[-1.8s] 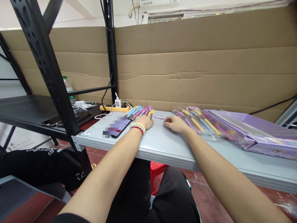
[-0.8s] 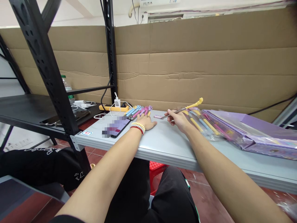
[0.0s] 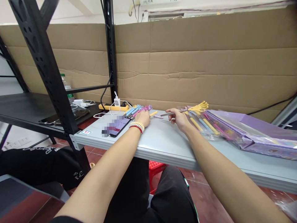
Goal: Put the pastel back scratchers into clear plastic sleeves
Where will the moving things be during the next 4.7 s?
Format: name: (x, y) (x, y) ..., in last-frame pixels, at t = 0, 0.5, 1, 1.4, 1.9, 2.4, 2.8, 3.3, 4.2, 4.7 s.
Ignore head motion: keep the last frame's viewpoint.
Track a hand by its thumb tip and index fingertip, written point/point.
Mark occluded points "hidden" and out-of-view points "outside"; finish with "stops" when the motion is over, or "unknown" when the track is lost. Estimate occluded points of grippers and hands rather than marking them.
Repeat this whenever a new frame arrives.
yellow back scratcher with telescopic metal shaft: (186, 110) (189, 111) (190, 111) (187, 112) (179, 115) (170, 114) (164, 114) (164, 113) (157, 118) (157, 115)
yellow handle grip: (153, 114) (156, 115) (159, 114) (160, 117) (159, 118) (153, 115) hidden hidden hidden hidden
left hand: (149, 117)/(148, 116) (149, 118)/(151, 117) (157, 114)/(155, 117) (160, 116)/(155, 121) (164, 117)/(156, 122) (156, 112)/(149, 119) (151, 110)/(147, 116) (153, 112)/(150, 115) (149, 112)/(145, 116) (149, 109)/(146, 112)
right hand: (169, 109)/(167, 113) (173, 109)/(171, 110) (178, 108)/(175, 111) (175, 111)/(170, 113) (166, 111)/(162, 119) unknown

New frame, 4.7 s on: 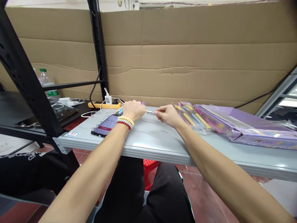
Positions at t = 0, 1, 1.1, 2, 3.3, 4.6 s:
yellow back scratcher with telescopic metal shaft: (150, 112) (168, 104) (183, 100) (172, 101) (155, 120) (157, 118)
left hand: (142, 106)/(139, 109) (141, 107)/(140, 109) (144, 106)/(144, 108) (155, 107)/(149, 110) (150, 122)/(149, 122) (152, 121)/(150, 121)
right hand: (153, 113)/(155, 117) (197, 97)/(206, 95) (230, 90)/(242, 88) (198, 85)/(197, 89) (169, 118)/(171, 116) (170, 119)/(173, 119)

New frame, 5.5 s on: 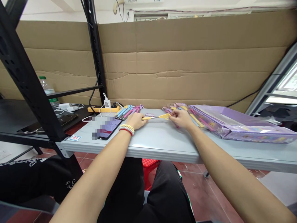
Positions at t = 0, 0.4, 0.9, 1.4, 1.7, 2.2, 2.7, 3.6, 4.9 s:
yellow back scratcher with telescopic metal shaft: (155, 117) (155, 116) (155, 113) (157, 114) (159, 114) (160, 113) (160, 113) (159, 114) (152, 112)
left hand: (148, 121)/(144, 121) (144, 121)/(144, 120) (145, 118)/(144, 119) (150, 119)/(149, 119) (152, 119)/(154, 116) (150, 121)/(147, 122) (149, 122)/(150, 120) (152, 118)/(150, 120) (143, 115)/(146, 114)
right hand: (170, 118)/(172, 119) (170, 116)/(172, 119) (172, 114)/(175, 117) (169, 115)/(170, 116) (165, 114)/(168, 119) (167, 110)/(168, 118) (168, 109)/(167, 115) (166, 112)/(171, 119) (197, 106)/(201, 109)

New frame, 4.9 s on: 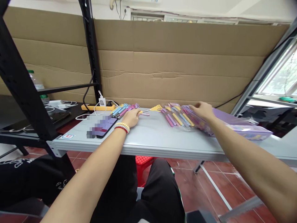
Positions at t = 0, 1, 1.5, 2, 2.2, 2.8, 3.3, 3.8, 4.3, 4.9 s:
yellow back scratcher with telescopic metal shaft: (147, 111) (187, 104) (174, 103) (154, 102) (155, 104) (145, 109) (181, 102) (183, 107) (143, 109) (144, 112)
yellow handle grip: (140, 113) hidden hidden hidden hidden (122, 115) hidden hidden hidden (121, 116)
left hand: (138, 114)/(141, 113) (133, 107)/(135, 106) (141, 112)/(141, 113) (138, 110)/(137, 111) (139, 110)/(138, 112) (141, 110)/(139, 112) (135, 107)/(135, 107) (138, 110)/(137, 111) (142, 112)/(138, 113) (144, 113)/(140, 114)
right hand: (188, 107)/(192, 109) (258, 100)/(250, 101) (217, 92)/(212, 96) (175, 87)/(170, 96) (169, 94)/(165, 103) (160, 99)/(158, 107) unknown

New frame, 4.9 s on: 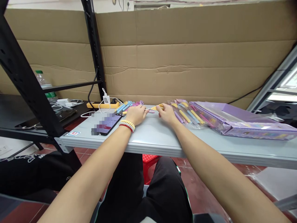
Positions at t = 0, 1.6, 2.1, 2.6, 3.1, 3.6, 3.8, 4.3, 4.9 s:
yellow back scratcher with telescopic metal shaft: (148, 109) (151, 110) (150, 108) (148, 100) (151, 106) stops
yellow handle grip: (125, 113) (143, 112) (143, 111) (142, 112) (142, 112) (142, 112) (143, 110) stops
clear plastic sleeve: hidden hidden hidden (198, 59) (196, 82) (194, 86) (198, 86) (192, 92) (190, 94)
left hand: (148, 110)/(144, 111) (147, 111)/(142, 117) (146, 110)/(142, 115) (143, 106)/(143, 110) (146, 109)/(144, 114) (146, 110)/(144, 114) (146, 111)/(144, 111) (144, 109)/(145, 109) (143, 110)/(146, 109)
right hand: (156, 105)/(158, 110) (218, 104)/(227, 110) (226, 113)/(227, 112) (189, 89)/(191, 86) (164, 103)/(166, 101) (170, 100)/(170, 100) (170, 100)/(171, 101) (171, 102)/(169, 101) (172, 100)/(170, 101)

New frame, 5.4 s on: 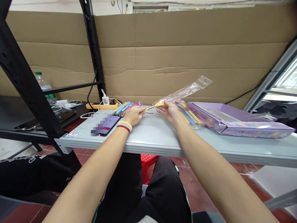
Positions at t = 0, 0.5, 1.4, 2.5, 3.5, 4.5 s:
yellow back scratcher with telescopic metal shaft: (151, 107) (151, 107) (157, 106) (163, 105) (157, 101) (150, 101)
yellow handle grip: (145, 110) (145, 110) (147, 110) (154, 112) (153, 106) (150, 106)
clear plastic sleeve: (183, 92) (179, 93) (180, 97) (174, 95) (158, 100) (150, 101)
left hand: (144, 111)/(147, 109) (145, 112)/(148, 109) (144, 113)/(143, 113) (149, 118)/(152, 114) (148, 115)/(148, 117) (151, 117)/(146, 109)
right hand: (163, 101)/(161, 102) (160, 101)/(160, 103) (163, 101)/(163, 103) (158, 104)/(157, 106) (146, 116)/(147, 117) (148, 115)/(148, 113)

